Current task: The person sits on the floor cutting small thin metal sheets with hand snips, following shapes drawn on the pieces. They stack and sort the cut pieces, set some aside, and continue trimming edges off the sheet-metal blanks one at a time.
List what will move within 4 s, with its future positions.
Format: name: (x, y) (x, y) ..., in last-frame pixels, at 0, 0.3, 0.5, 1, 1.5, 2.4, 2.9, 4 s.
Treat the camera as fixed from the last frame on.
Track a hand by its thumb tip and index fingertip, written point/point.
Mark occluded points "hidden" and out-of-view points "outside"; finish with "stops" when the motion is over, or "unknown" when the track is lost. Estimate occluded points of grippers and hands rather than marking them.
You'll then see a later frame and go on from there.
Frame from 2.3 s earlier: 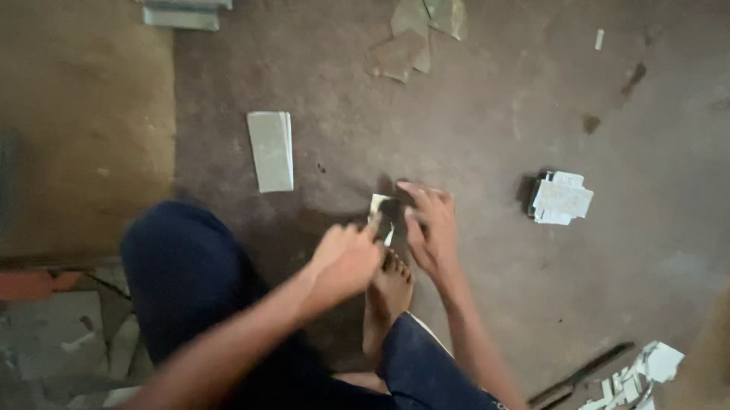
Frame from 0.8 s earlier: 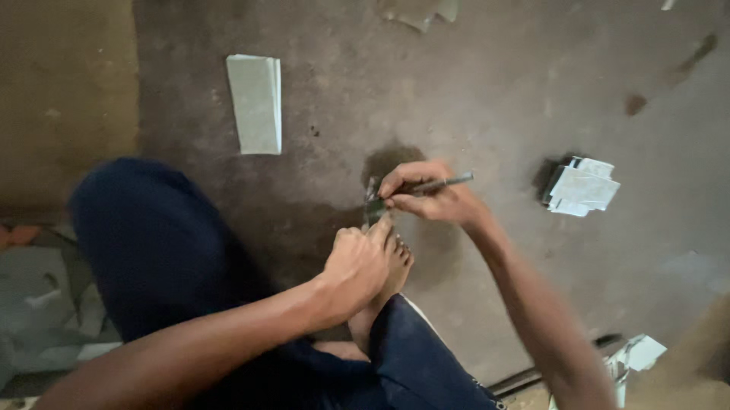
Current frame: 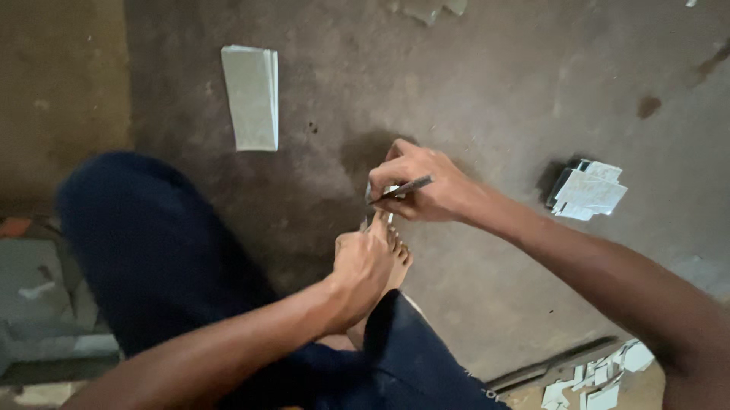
pointed metal scriber: (405, 189) (404, 207) (403, 186) (437, 160) (454, 168) (434, 253) (453, 206) (459, 214)
dark rounded metal template: (374, 212) (370, 219) (374, 211) (378, 202) (376, 191) (381, 188) (385, 206) hidden
tapered sheet-metal blanks: (379, 205) (373, 217) (380, 210) (382, 199) (380, 191) (380, 185) (388, 198) (373, 136)
left hand: (383, 252)/(387, 249) (391, 257)/(402, 238) (383, 262)/(392, 245) (379, 253)/(387, 233) (365, 259)/(379, 237) (369, 228)/(389, 207) (373, 187)/(376, 171) (291, 128)/(279, 32)
right hand: (382, 208)/(380, 199) (400, 217)/(385, 210) (392, 202)/(383, 196) (401, 181)/(403, 173) (409, 178)/(414, 173) (407, 226)/(412, 223) (449, 217)/(463, 206) (376, 133)/(378, 116)

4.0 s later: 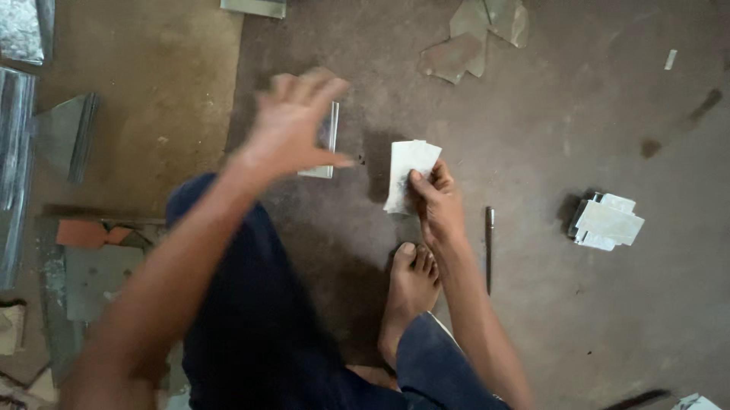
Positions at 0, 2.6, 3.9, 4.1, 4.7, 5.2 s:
tapered sheet-metal blanks: (409, 174) (395, 178) (418, 213) (419, 213) (408, 206) (455, 204)
left hand: (343, 165)/(341, 93) (373, 163)/(383, 133) (420, 238)/(438, 166) (417, 238)/(438, 167) (407, 208)/(411, 149) (411, 223)/(400, 158)
right hand: (412, 171)/(414, 158) (411, 188)/(410, 178) (405, 254)/(423, 211) (406, 255)/(423, 213) (404, 250)/(416, 227) (490, 245)/(495, 240)

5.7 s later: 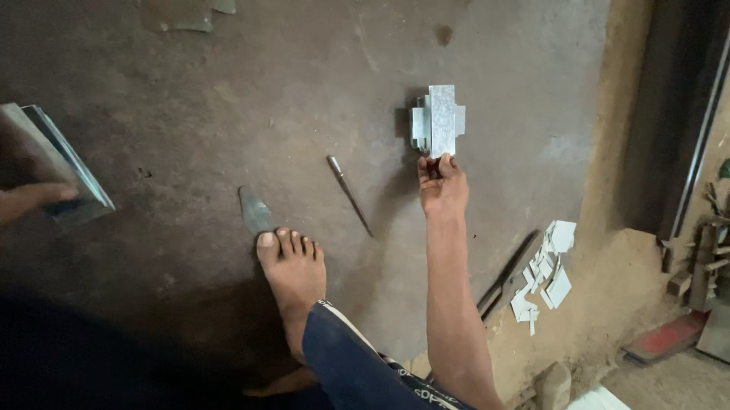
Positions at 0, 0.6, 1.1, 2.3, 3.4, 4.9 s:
pointed metal scriber: (349, 195) (349, 195) (349, 195) (349, 195) (265, 167) (312, 164)
dark rounded metal template: (255, 212) (255, 212) (264, 187) (257, 183) (267, 227) (267, 208)
tapered sheet-metal blanks: (40, 154) (248, 180) (267, 187) (260, 183) (270, 223) (271, 207)
left hand: (321, 245)/(349, 198) (234, 177)/(224, 139) (253, 188)/(247, 139) (249, 180)/(246, 144) (302, 258)/(295, 251) (308, 250)/(286, 229)
right hand: (449, 142)/(444, 142) (425, 190)/(427, 184) (288, 218)/(281, 205) (301, 213)/(307, 198) (255, 209)/(245, 205) (278, 185)/(277, 175)

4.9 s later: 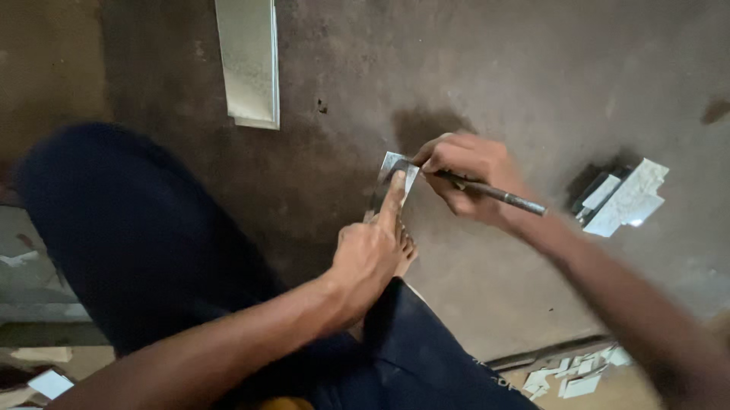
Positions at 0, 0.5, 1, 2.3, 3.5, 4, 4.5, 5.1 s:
pointed metal scriber: (485, 189) (432, 262) (376, 174) (450, 187) (481, 167) (484, 211) (429, 270) (462, 233)
dark rounded metal template: (394, 180) (393, 170) (389, 190) (389, 198) (395, 188) (396, 183) (399, 177) (385, 185)
tapered sheet-metal blanks: (396, 179) (396, 166) (391, 187) (392, 193) (401, 186) (400, 183) (399, 180) (302, 87)
left hand: (407, 241)/(396, 207) (359, 231)/(375, 200) (362, 246)/(365, 208) (413, 255)/(405, 231) (387, 250)/(395, 237) (393, 250)/(396, 236) (383, 228)/(391, 201) (298, 65)/(296, 28)
right hand: (429, 178)/(437, 171) (406, 214)/(415, 215) (411, 168)/(404, 142) (412, 197)/(407, 184) (428, 175)/(436, 167) (432, 188)/(443, 188) (412, 229)/(420, 230) (474, 237)/(492, 225)

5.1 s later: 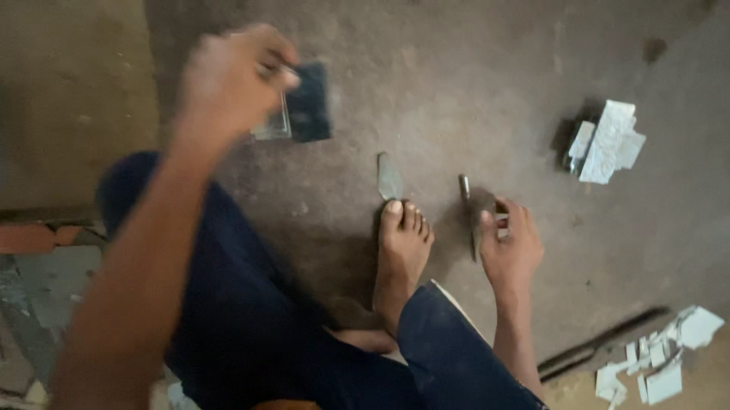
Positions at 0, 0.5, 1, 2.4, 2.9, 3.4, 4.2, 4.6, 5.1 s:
tapered sheet-metal blanks: (306, 102) (276, 101) (287, 94) (382, 154) (394, 160) (397, 159) (398, 160) (407, 159) (415, 159)
left hand: (300, 85)/(295, 60) (278, 109)/(256, 71) (277, 78)/(271, 47) (362, 143)/(358, 100) (325, 130)/(317, 84) (277, 128)/(263, 39) (349, 139)/(342, 114) (365, 145)/(359, 112) (368, 147)/(375, 114)
right hand: (482, 213)/(496, 198) (400, 187)/(400, 167) (386, 167)/(387, 145) (392, 168)/(394, 153) (404, 167)/(404, 157) (411, 174)/(414, 162) (412, 176)/(416, 162) (430, 181)/(432, 167) (437, 179)/(441, 164)

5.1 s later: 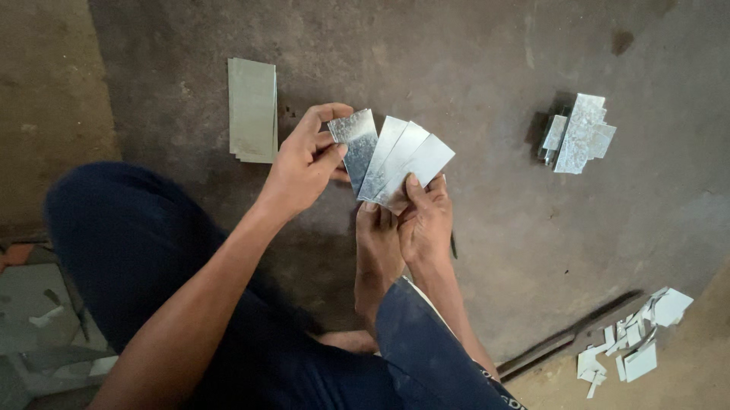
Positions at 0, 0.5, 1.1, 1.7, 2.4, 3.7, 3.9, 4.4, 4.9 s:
pointed metal scriber: (453, 245) (453, 245) (453, 245) (453, 245) (453, 245) (453, 245) (453, 245) (465, 191) (400, 152)
dark rounded metal template: hidden hidden hidden (372, 181) (372, 181) (386, 166) (369, 149) (372, 187) (368, 203)
tapered sheet-metal blanks: (390, 158) (367, 175) (383, 170) (587, 136) stops
tapered sheet-metal blank: hidden hidden hidden (229, 100) (376, 170) (386, 163) (372, 144) (372, 174) (371, 197)
left hand: (341, 147)/(346, 112) (372, 165)/(366, 114) (377, 182)/(366, 132) (244, 118)/(231, 64) (368, 170)/(366, 127) (378, 157)/(374, 119) (370, 144)/(367, 110) (366, 186)/(367, 162) (389, 243)/(392, 232)
right hand: (414, 177)/(418, 162) (363, 215)/(375, 170) (434, 214)/(430, 196) (622, 144)/(621, 138) (432, 204)/(436, 179) (395, 203)/(396, 186) (446, 200)/(439, 189) (461, 229)/(464, 231) (374, 184)/(358, 172)

